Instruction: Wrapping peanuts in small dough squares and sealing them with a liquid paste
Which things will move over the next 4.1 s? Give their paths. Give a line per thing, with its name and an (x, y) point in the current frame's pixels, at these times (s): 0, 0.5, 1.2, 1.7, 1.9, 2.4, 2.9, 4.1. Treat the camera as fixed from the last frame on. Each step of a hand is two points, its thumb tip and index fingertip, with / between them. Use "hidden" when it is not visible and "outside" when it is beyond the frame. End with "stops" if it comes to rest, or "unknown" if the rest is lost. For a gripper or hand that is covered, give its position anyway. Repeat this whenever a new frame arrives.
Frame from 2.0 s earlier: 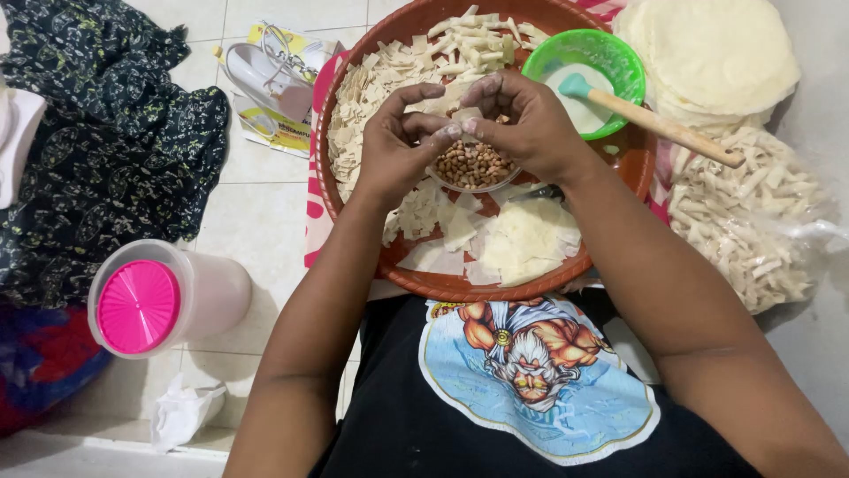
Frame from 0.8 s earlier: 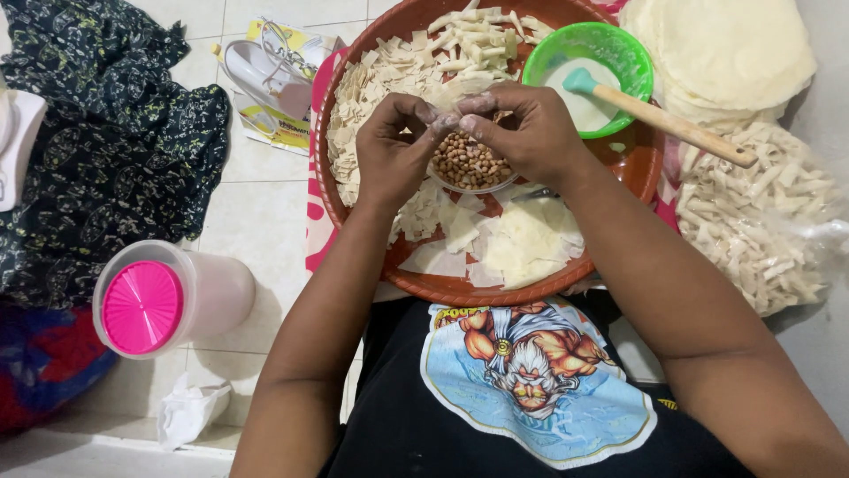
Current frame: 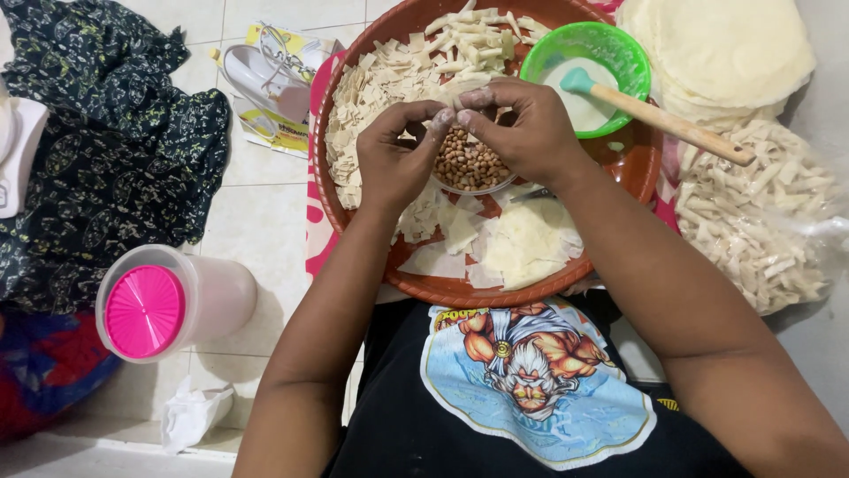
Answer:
teal silicone brush with wooden handle: (657, 118) (657, 118) (657, 118) (657, 118) (657, 118) (695, 86) (720, 79) (697, 77)
small pale dough square: (452, 97) (450, 103) (441, 98) (452, 96) (484, 86) (536, 56) (551, 68) (547, 67)
left hand: (448, 121)/(442, 112) (446, 118)/(411, 78) (421, 103)/(391, 88) (433, 101)/(411, 73) (471, 89)/(448, 57) (521, 65)/(499, 37) (543, 78)/(522, 46) (535, 77)/(514, 50)
right hand: (465, 122)/(462, 106) (486, 109)/(463, 70) (466, 132)/(447, 96) (622, 191)/(625, 192) (664, 155)/(701, 117) (700, 71)/(696, 77) (764, 49)/(769, 64) (690, 106)/(714, 90)

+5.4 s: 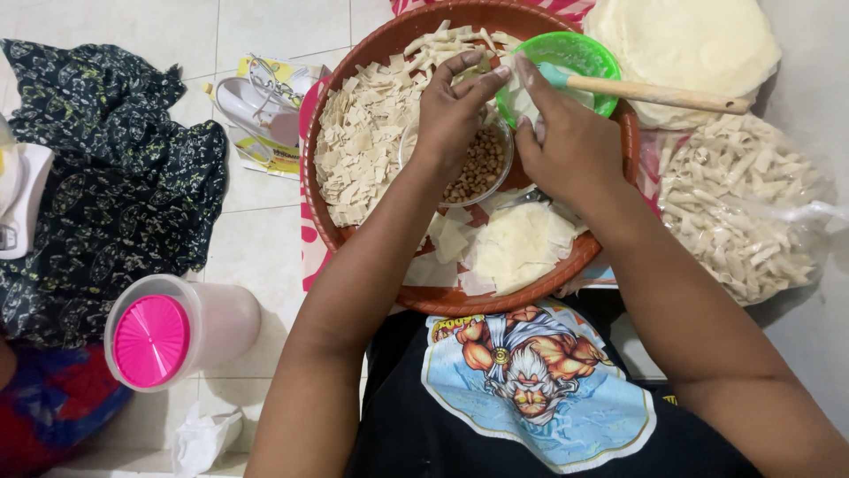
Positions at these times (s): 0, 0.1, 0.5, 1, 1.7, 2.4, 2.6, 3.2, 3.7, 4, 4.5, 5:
small pale dough square: (512, 70) (508, 67) (506, 64) (505, 65) (505, 63) (501, 79) (506, 71) (510, 71) (507, 74) (504, 78) (501, 84) (492, 95)
left hand: (497, 82)/(480, 57) (494, 78)/(475, 57) (492, 81)/(475, 57) (488, 80)/(469, 52) (493, 83)/(471, 55) (486, 87)/(456, 53) (494, 86)/(464, 54) (495, 87)/(468, 53) (495, 83)/(462, 54) (498, 86)/(471, 54) (502, 92)/(496, 71) (491, 104)/(489, 81)
right hand: (531, 120)/(522, 53) (534, 124)/(518, 63) (516, 130)/(509, 53) (525, 88)/(534, 46) (511, 77)/(516, 68) (507, 94)/(511, 75) (508, 88)/(516, 74) (511, 90)/(520, 74) (511, 91)/(514, 75) (508, 102)/(512, 74) (501, 104)/(503, 83) (504, 107)/(502, 89)

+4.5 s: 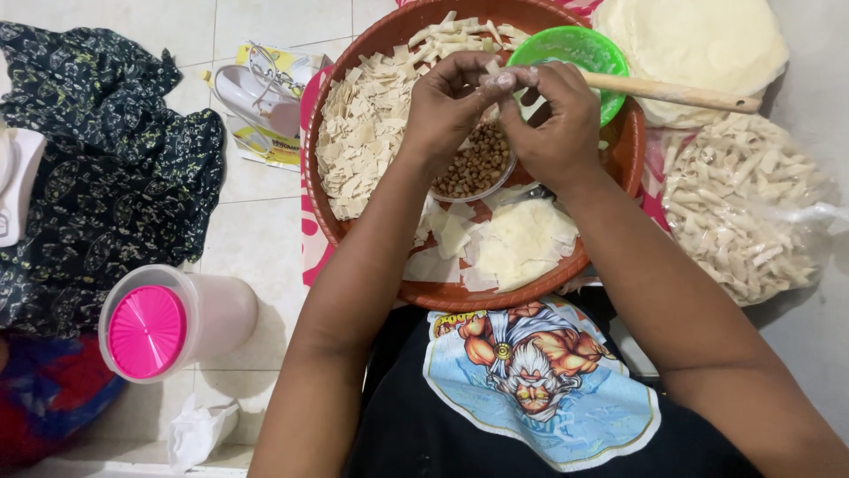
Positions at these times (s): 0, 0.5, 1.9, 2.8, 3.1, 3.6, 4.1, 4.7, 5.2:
left hand: (504, 85)/(498, 63) (493, 97)/(491, 74) (491, 89)/(493, 81) (494, 88)/(498, 83) (493, 94)/(499, 82) (490, 94)/(495, 85) (490, 92)/(494, 91) (487, 97)/(490, 98) (499, 101)/(500, 94)

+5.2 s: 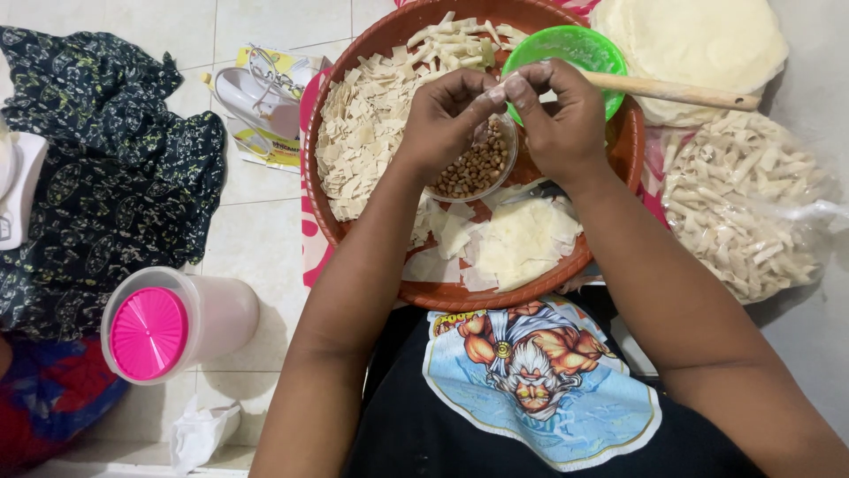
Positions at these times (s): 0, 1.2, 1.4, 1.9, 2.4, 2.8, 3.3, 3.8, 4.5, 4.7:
small pale dough square: (503, 88) (513, 80) (495, 89) (443, 34) hidden hidden hidden hidden hidden hidden
left hand: (498, 101)/(499, 94) (506, 94)/(495, 71) (503, 94)/(492, 73) (451, 35)/(443, 28) (536, 220)/(527, 213) (517, 315)/(522, 275) (469, 250)/(471, 215) (402, 126)/(399, 109) (464, 259)/(479, 241) (465, 258)/(475, 249)
right hand: (512, 85)/(512, 86) (521, 76)/(523, 84) (526, 70)/(526, 78) (532, 73)/(527, 80) (493, 176)/(474, 171) (484, 270)/(485, 273) (488, 237)/(495, 251) (456, 152)/(448, 144) (451, 141)/(441, 131) (450, 147)/(442, 138)

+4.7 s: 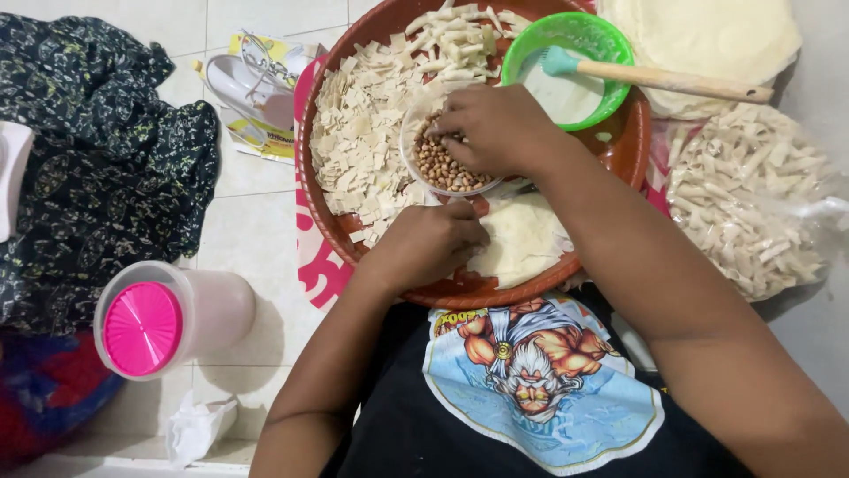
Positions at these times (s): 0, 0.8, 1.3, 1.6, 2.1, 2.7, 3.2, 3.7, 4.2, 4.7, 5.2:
small pale dough square: hidden (446, 116) (437, 79) (437, 83) (429, 81) (428, 77) (421, 67) (429, 65) (428, 63) (433, 74) (431, 79)
left hand: (468, 250)/(478, 240) (430, 116)/(440, 104) (419, 86)/(419, 64) (417, 85)/(415, 70) (413, 90)/(407, 67) (411, 90)/(401, 62) (417, 100)/(402, 65) (423, 96)/(401, 64) (412, 85)/(378, 55) (421, 96)/(379, 68) (433, 91)/(401, 89)
right hand: (453, 136)/(445, 127) (514, 118)/(499, 110) (473, 107)/(478, 108) (471, 118)/(472, 113) (456, 98)/(447, 86) (452, 99)/(439, 83) (443, 89)/(443, 81) (442, 89)/(440, 75) (445, 74)/(437, 54) (443, 85)/(441, 79) (447, 82)/(444, 83)

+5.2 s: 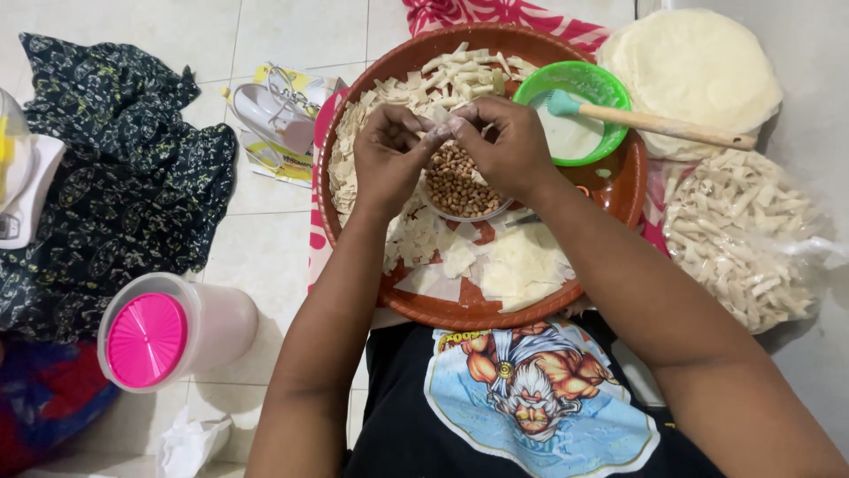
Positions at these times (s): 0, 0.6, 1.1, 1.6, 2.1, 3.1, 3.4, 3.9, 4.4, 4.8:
teal silicone brush with wooden handle: (650, 122) (650, 122) (650, 122) (650, 122) (664, 104) (710, 94) (673, 128) (636, 149) stops
small pale dough square: (442, 119) (449, 108) (439, 105) (447, 100) (525, 88) (541, 110) (541, 117) (577, 135) (521, 129) (466, 113)
left hand: (443, 130)/(413, 127) (442, 127)/(433, 115) (435, 124)/(392, 84) (441, 120)/(409, 78) (518, 107)/(497, 60) (542, 117)/(522, 82) (538, 124)/(527, 88) (570, 144)/(560, 105) (525, 139)/(506, 107) (453, 123)/(436, 108)
right hand: (457, 123)/(453, 124) (460, 118)/(453, 120) (455, 120)/(451, 113) (654, 180)/(640, 215) (663, 127)/(678, 107) (735, 86)/(736, 91) (689, 133)/(663, 174) unknown

